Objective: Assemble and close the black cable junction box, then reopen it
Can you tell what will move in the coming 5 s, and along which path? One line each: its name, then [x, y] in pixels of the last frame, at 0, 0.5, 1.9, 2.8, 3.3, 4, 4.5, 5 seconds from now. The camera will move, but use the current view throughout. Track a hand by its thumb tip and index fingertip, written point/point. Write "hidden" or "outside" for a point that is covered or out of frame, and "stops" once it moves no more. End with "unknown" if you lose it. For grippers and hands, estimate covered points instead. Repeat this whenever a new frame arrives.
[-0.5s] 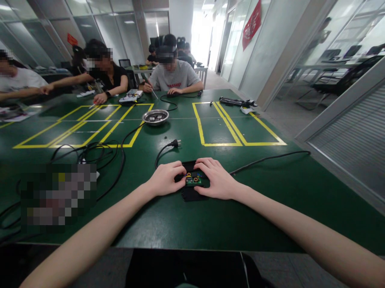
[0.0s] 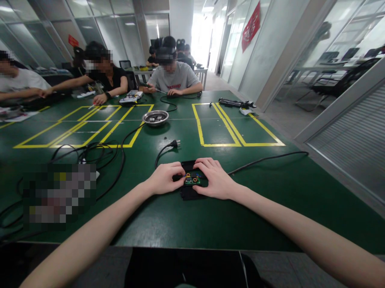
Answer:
green circuit board with black power cord: [192, 180] [191, 179] [193, 190] [195, 182] [194, 183] [195, 182] [195, 182] [195, 179]
black junction box base shell: [192, 194] [192, 194] [194, 196] [195, 187] [195, 187] [195, 187] [196, 187] [196, 184]
left hand: [184, 178]/[182, 181] [184, 177]/[182, 180] [177, 189]/[175, 192] [180, 182]/[182, 183] [180, 183]/[178, 188] [181, 183]/[178, 188] [182, 182]/[179, 187] [182, 183]/[181, 185]
right hand: [195, 187]/[192, 172] [200, 185]/[200, 173] [205, 188]/[215, 190] [206, 177]/[210, 183] [206, 179]/[204, 181] [204, 176]/[203, 179] [204, 173]/[202, 174] [204, 168]/[200, 166]

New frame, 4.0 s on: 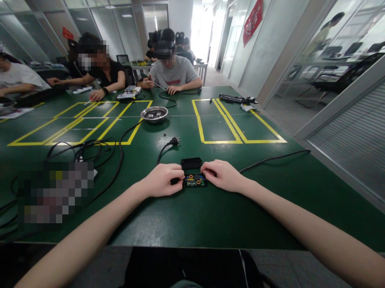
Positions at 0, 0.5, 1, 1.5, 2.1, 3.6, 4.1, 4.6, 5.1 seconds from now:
black junction box lid: [191, 163] [191, 163] [191, 163] [192, 164] [192, 166] [197, 169] [196, 172] [196, 174] [197, 176]
left hand: [181, 181]/[178, 186] [182, 180]/[179, 185] [182, 181]/[181, 182] [189, 186]/[187, 165] [188, 186]/[190, 161] [188, 186]/[192, 166] [188, 186]/[192, 169] [188, 186]/[192, 171] [188, 186]/[191, 174]
right hand: [204, 173]/[203, 177] [204, 170]/[202, 171] [204, 166]/[200, 163] [202, 166]/[198, 169] [203, 167]/[200, 165] [205, 173]/[206, 171] [206, 178]/[208, 176] [207, 179]/[208, 177] [208, 185]/[204, 178]

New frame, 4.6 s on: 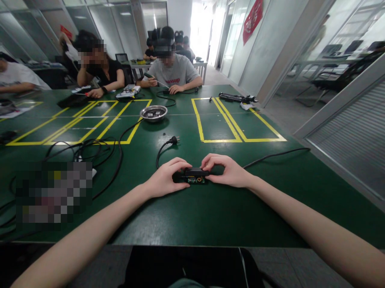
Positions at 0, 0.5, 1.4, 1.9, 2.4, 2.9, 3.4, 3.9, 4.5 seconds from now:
black junction box lid: [196, 173] [197, 174] [196, 176] [196, 176] [198, 177] [199, 179] [200, 180] [195, 180] [195, 174]
left hand: [188, 185]/[192, 170] [188, 185]/[190, 173] [189, 186]/[191, 169] [186, 182]/[189, 175] [192, 185]/[191, 179] [195, 188]/[192, 182] [198, 192]/[192, 183] [199, 190]/[191, 177] [196, 185]/[187, 176]
right hand: [207, 177]/[208, 175] [207, 184]/[204, 177] [206, 180]/[193, 172] [206, 181]/[193, 174] [198, 186]/[195, 179] [198, 189]/[198, 181] [198, 189]/[199, 182] [198, 184]/[194, 172] [197, 184]/[195, 173]

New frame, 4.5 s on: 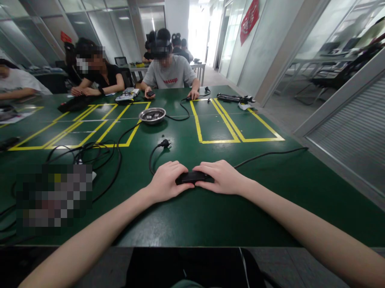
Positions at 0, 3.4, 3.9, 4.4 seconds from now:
green circuit board with black power cord: hidden hidden [271, 133] [255, 137]
black junction box base shell: [194, 180] hidden [258, 143] [246, 145]
black junction box lid: [194, 175] hidden [252, 137] [239, 140]
left hand: [195, 186]/[186, 178] [188, 179]/[191, 175] [188, 179]/[191, 177] [189, 182]/[192, 181]

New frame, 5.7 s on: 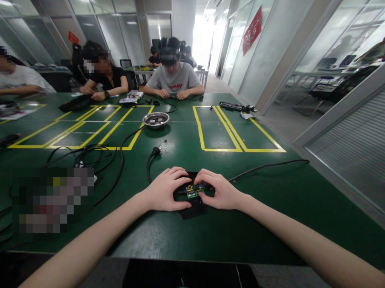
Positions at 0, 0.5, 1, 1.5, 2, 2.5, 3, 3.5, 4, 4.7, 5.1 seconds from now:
green circuit board with black power cord: [194, 191] [189, 188] [190, 185] [192, 186] [192, 185] [192, 185] [192, 187] [194, 199] [192, 193] stops
black junction box base shell: [192, 210] [192, 210] [192, 210] [192, 210] [192, 210] [192, 210] [192, 210] [192, 210] [195, 197] stops
left hand: [189, 207]/[193, 185] [189, 199]/[191, 181] [188, 187]/[190, 179] [183, 185]/[182, 187] [183, 183]/[181, 186] [183, 184]/[181, 186] [176, 187]/[176, 189] [175, 198]/[171, 198] [175, 192]/[172, 195] stops
right hand: [201, 194]/[195, 188] [196, 190]/[195, 187] [194, 188]/[195, 187] [194, 198]/[189, 181] [197, 193]/[191, 177] [197, 190]/[192, 178] [208, 176]/[222, 187] [207, 185]/[223, 192] [206, 182]/[218, 191] [205, 185]/[218, 192] [207, 189]/[209, 195]

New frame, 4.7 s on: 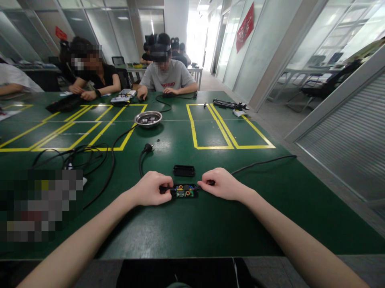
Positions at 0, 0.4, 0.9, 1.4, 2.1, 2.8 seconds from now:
green circuit board with black power cord: [185, 191] [185, 191] [186, 191] [185, 185] stops
left hand: [167, 192]/[167, 194] [167, 193]/[167, 194] [169, 194]/[166, 195] [168, 187]/[168, 190] [170, 185]/[170, 188] [175, 190]/[177, 173]
right hand: [198, 183]/[211, 190] [200, 187]/[203, 192] [198, 191]/[201, 196] [199, 183]/[199, 184] [198, 183]/[199, 188] [193, 179]/[188, 175]

